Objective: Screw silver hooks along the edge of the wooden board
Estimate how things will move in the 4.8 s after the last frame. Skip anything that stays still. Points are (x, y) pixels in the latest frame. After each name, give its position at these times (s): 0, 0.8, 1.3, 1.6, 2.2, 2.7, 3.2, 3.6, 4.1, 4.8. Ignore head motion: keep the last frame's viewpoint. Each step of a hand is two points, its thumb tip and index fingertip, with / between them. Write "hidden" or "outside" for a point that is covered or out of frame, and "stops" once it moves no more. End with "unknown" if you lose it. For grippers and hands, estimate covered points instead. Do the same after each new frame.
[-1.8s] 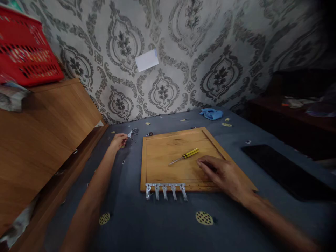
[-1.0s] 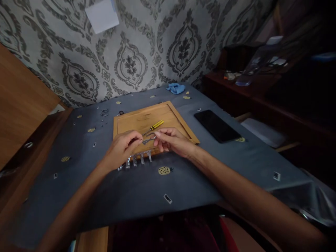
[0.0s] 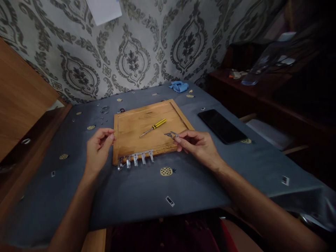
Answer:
silver metal hook: (171, 135) (165, 145) (162, 147) (163, 148) (162, 150) (161, 152) stops
left hand: (115, 134)/(115, 132) (126, 140)/(130, 140) (129, 140)/(132, 141) (129, 139)/(132, 140) (150, 148)/(153, 144) (163, 160)/(163, 147) (163, 159)/(161, 145) (160, 161)/(159, 140) stops
right hand: (172, 139)/(175, 142) (165, 149)/(166, 151) (165, 153)/(164, 155) (165, 153)/(164, 155) (163, 155)/(163, 160) (163, 156)/(167, 165) (163, 157)/(167, 166) (167, 151)/(161, 154) (166, 156)/(160, 155) (166, 156)/(161, 157)

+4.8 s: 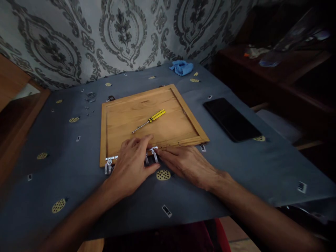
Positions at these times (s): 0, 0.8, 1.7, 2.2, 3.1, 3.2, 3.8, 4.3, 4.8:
right hand: (163, 157)/(157, 157) (164, 157)/(155, 156) (167, 155)/(160, 155) (168, 160)/(161, 160) (169, 165)/(164, 168) (170, 166)/(164, 169) (172, 166)/(164, 169) (172, 158)/(160, 152) (172, 162)/(158, 155)

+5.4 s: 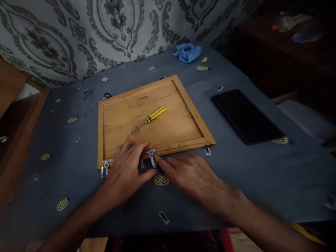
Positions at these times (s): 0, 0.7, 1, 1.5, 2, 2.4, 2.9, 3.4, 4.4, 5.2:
yellow-handled screwdriver: (149, 119) (149, 119) (149, 119) (149, 119) (149, 119) (145, 116) (145, 109) (136, 105) hidden (144, 108)
left hand: (150, 166)/(150, 147) (149, 165)/(150, 146) (150, 166)/(148, 145) (153, 167)/(147, 149) (156, 169)/(148, 155) (157, 168)/(148, 154) (159, 172)/(149, 153) (158, 171)/(149, 154) (156, 171)/(149, 153) (155, 170)/(149, 151)
right hand: (170, 166)/(155, 159) (167, 169)/(155, 160) (168, 166)/(154, 159) (164, 155)/(156, 156) (146, 127)/(144, 129) (143, 125)/(143, 130) (130, 121)/(132, 114) (135, 109)/(138, 103) unknown

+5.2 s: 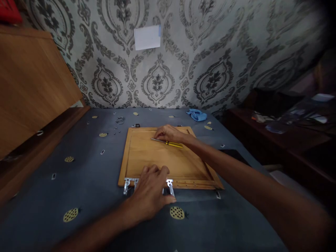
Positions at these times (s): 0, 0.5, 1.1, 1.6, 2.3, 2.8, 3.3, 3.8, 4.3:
yellow-handled screwdriver: (168, 143) (166, 142) (172, 135) (177, 138) stops
left hand: (173, 201)/(169, 180) (174, 202)/(169, 181) (174, 201)/(170, 181) (173, 200)/(170, 181) (172, 198)/(169, 179) (171, 198)/(168, 182) (171, 197)/(168, 181) (171, 198)/(168, 182) (168, 195)/(168, 179)
right hand: (155, 140)/(152, 136) (165, 144)/(163, 138) (169, 138)/(169, 133) (154, 138)/(155, 134) (155, 140)/(156, 135) (157, 144)/(157, 138) unknown

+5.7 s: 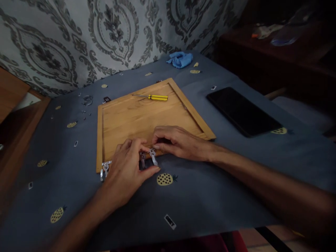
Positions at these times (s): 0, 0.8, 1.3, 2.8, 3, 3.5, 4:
small screw: (152, 147) (150, 151) stops
right hand: (154, 146)/(155, 148) (150, 150)/(153, 151) (148, 151)/(150, 151) (149, 153)/(150, 152) (150, 154)/(150, 152) (148, 153)/(149, 153) (150, 150)/(149, 149)

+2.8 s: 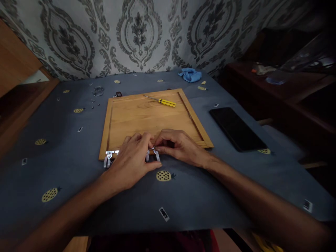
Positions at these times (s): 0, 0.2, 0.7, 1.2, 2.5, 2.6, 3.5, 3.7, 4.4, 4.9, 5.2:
right hand: (155, 149)/(155, 148) (155, 150)/(155, 149) (153, 149)/(154, 149) (156, 146)/(155, 146) (157, 150)/(152, 138) (157, 150)/(152, 138) (153, 152)/(153, 141) (153, 142)/(155, 140) (155, 149)/(153, 150) (153, 149)/(153, 150) (161, 145)/(158, 145)

